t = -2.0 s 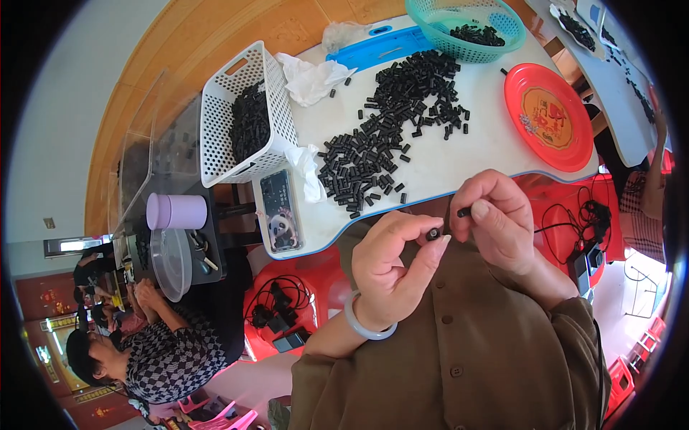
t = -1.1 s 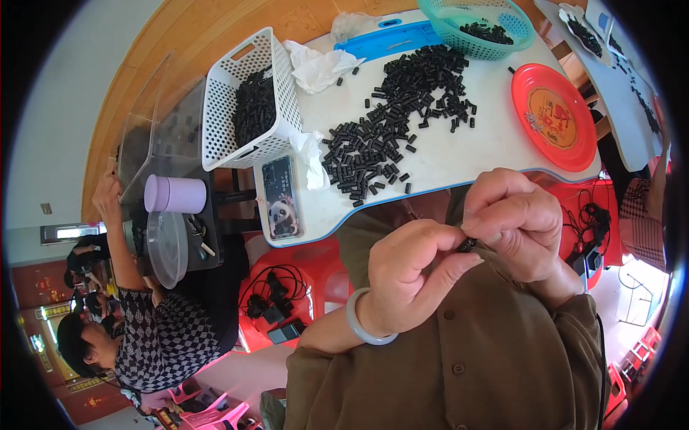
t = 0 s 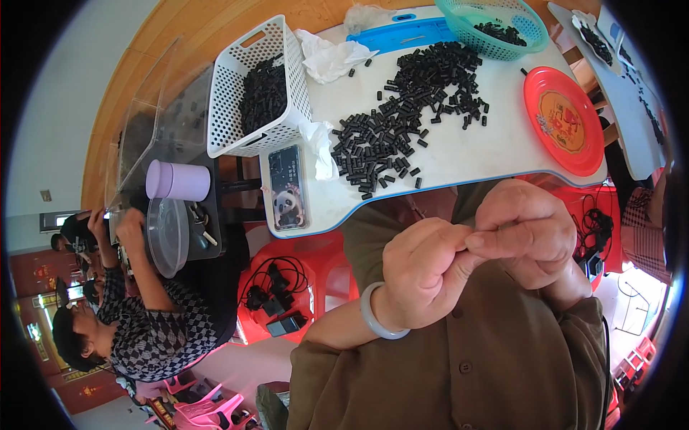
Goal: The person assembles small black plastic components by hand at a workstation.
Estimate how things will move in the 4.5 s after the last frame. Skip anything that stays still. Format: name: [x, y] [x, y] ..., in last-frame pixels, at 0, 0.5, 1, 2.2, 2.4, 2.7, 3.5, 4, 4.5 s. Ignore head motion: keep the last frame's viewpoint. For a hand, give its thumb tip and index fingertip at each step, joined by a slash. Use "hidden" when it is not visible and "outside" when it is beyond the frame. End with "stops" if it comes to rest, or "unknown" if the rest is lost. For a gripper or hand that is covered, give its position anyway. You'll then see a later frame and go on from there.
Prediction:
left hand: [482, 251]/[472, 238] [483, 244]/[473, 232] [470, 237]/[468, 223] [312, 129]/[299, 118] [427, 174]/[422, 164] [447, 189]/[444, 180] [428, 155]/[428, 151] [452, 185]/[453, 180] [456, 201]/[457, 193]
right hand: [479, 249]/[468, 249] [512, 223]/[488, 213] [471, 232]/[466, 232] [495, 138]/[494, 131] [488, 130]/[485, 119] [489, 136]/[485, 126] [511, 151]/[507, 148] [563, 134]/[559, 131] [546, 136]/[550, 131]

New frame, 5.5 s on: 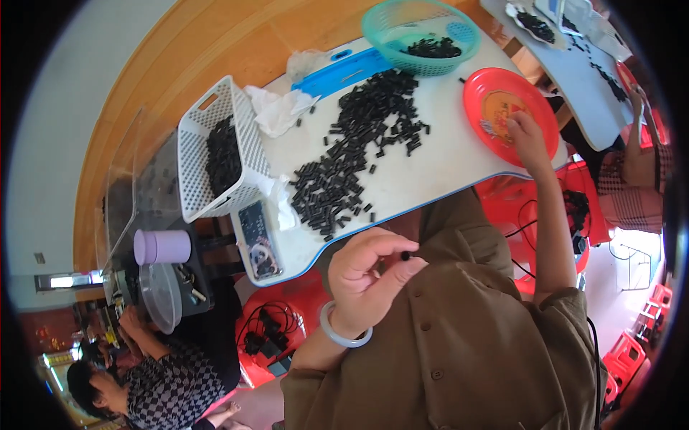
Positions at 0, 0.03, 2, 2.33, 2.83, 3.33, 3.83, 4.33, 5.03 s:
black plastic tube: [405, 256] [404, 252] [412, 236] [414, 235] [418, 235] [437, 222] [444, 231] [444, 238] [434, 238]
left hand: [419, 262]/[410, 247] [417, 259]/[408, 244] [419, 241]/[415, 233] [421, 241]/[417, 233] [425, 241]/[419, 233] [444, 228]/[440, 213] [441, 233]/[447, 214] [449, 245]/[442, 230] [440, 245]/[430, 232]
right hand: [511, 122]/[510, 124] [510, 122]/[509, 124] [501, 139]/[500, 139] [498, 140]/[497, 139] [501, 143]/[502, 141] [488, 158]/[488, 162] [458, 217]/[453, 216] [460, 227]/[454, 225] [453, 227]/[435, 212]

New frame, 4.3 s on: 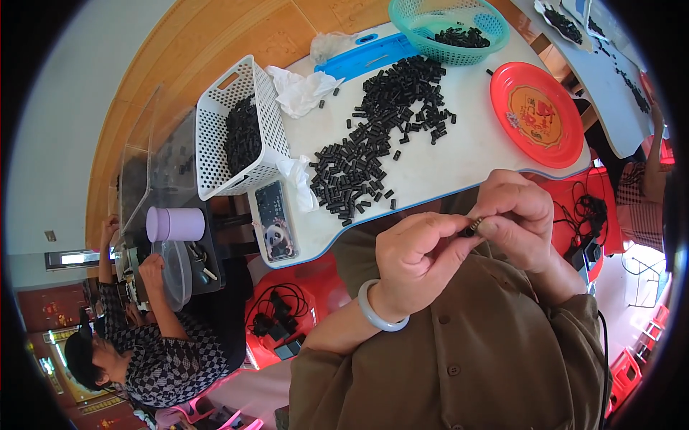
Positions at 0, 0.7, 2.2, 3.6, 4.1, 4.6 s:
black plastic tube: [467, 231] [456, 230] [400, 242] [406, 227] [426, 251] [424, 259]
small black plastic insert: hidden hidden hidden [425, 157] [435, 232] [419, 254]
left hand: [471, 239]/[466, 223] [462, 238]/[454, 223] [410, 246]/[401, 235] [416, 235]/[408, 226] [432, 268]/[424, 247] [437, 277]/[419, 267]
right hand: [484, 221]/[478, 218] [477, 220]/[460, 203] [411, 171]/[407, 162] [429, 157]/[419, 153] [447, 233]/[440, 222] [431, 260]/[422, 249]

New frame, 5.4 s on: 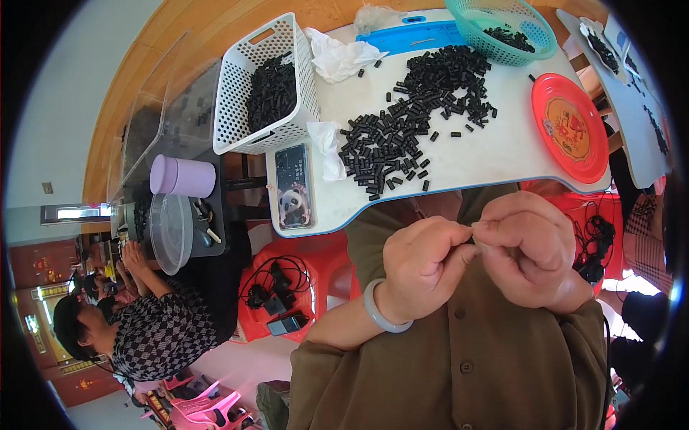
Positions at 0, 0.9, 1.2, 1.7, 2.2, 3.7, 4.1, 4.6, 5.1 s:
black plastic tube: hidden [472, 232] [433, 203] [375, 163] [331, 137] hidden [399, 79] [459, 150] hidden
left hand: [476, 243]/[459, 244] [479, 244]/[477, 231] [467, 233]/[464, 225] [464, 228]/[454, 227] [337, 145]/[339, 138] [365, 83]/[361, 76] [384, 70]/[398, 69] [422, 153]/[463, 123] [253, 100]/[248, 94]
right hand: [485, 237]/[484, 236] [472, 223]/[462, 237] [460, 222]/[457, 236] [462, 217]/[463, 231] [542, 149]/[542, 148] [574, 149]/[576, 148] [576, 148]/[578, 146] [575, 146]/[577, 140] [576, 158]/[579, 151]

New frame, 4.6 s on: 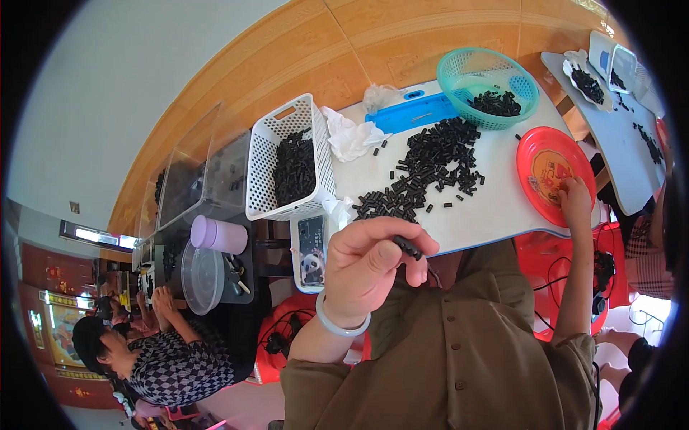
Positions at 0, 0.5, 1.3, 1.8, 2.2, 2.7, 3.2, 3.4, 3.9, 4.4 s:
black plastic tube: [447, 204] [447, 204] [447, 204] [459, 217] [470, 229] [486, 248] [490, 299] [484, 301] [479, 303] [467, 301]
left hand: [382, 252]/[413, 228] [281, 182]/[277, 175] [423, 234]/[420, 222] [458, 206]/[459, 196] [451, 208]/[451, 198] [481, 252]/[481, 240] [490, 315]/[490, 279] [484, 314]/[483, 285] [481, 312]/[481, 294] [472, 306]/[470, 288]
right hand: [563, 193]/[565, 187] [564, 205]/[567, 197] [561, 200]/[561, 198] [538, 220]/[540, 217] [503, 249]/[503, 246] [509, 246]/[510, 232] [511, 295]/[508, 251] [508, 299]/[506, 258] [488, 300]/[484, 288] [471, 302]/[467, 280]

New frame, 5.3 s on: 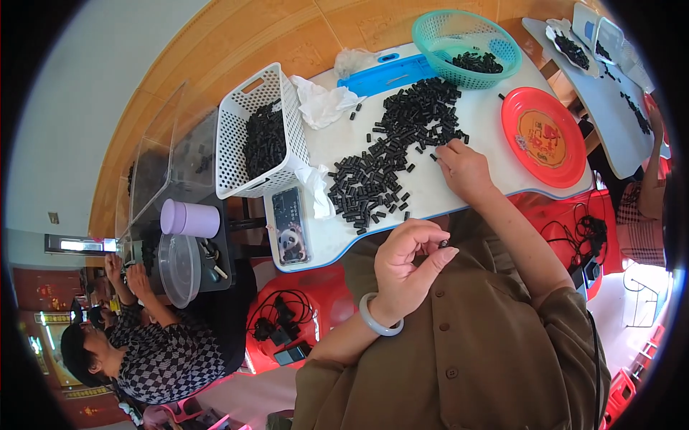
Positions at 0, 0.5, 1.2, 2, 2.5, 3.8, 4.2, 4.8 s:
black plastic tube: [444, 243] [435, 244] [433, 266] [431, 272] [432, 268] [428, 272] hidden hidden
small black plastic insert: hidden hidden [458, 235] [441, 265] hidden hidden hidden hidden
left hand: [447, 256]/[442, 238] [443, 254]/[435, 238] [446, 281]/[436, 252] [449, 283]/[434, 268] [450, 278]/[435, 263] [447, 276]/[435, 259] [431, 267]/[419, 254] [264, 157]/[246, 151]
right hand: [443, 163]/[441, 157] [441, 163]/[438, 160] [469, 230]/[459, 224] [453, 271]/[449, 267] [462, 274]/[443, 258] [446, 257]/[440, 278] [422, 246]/[426, 267] [552, 152]/[554, 147]

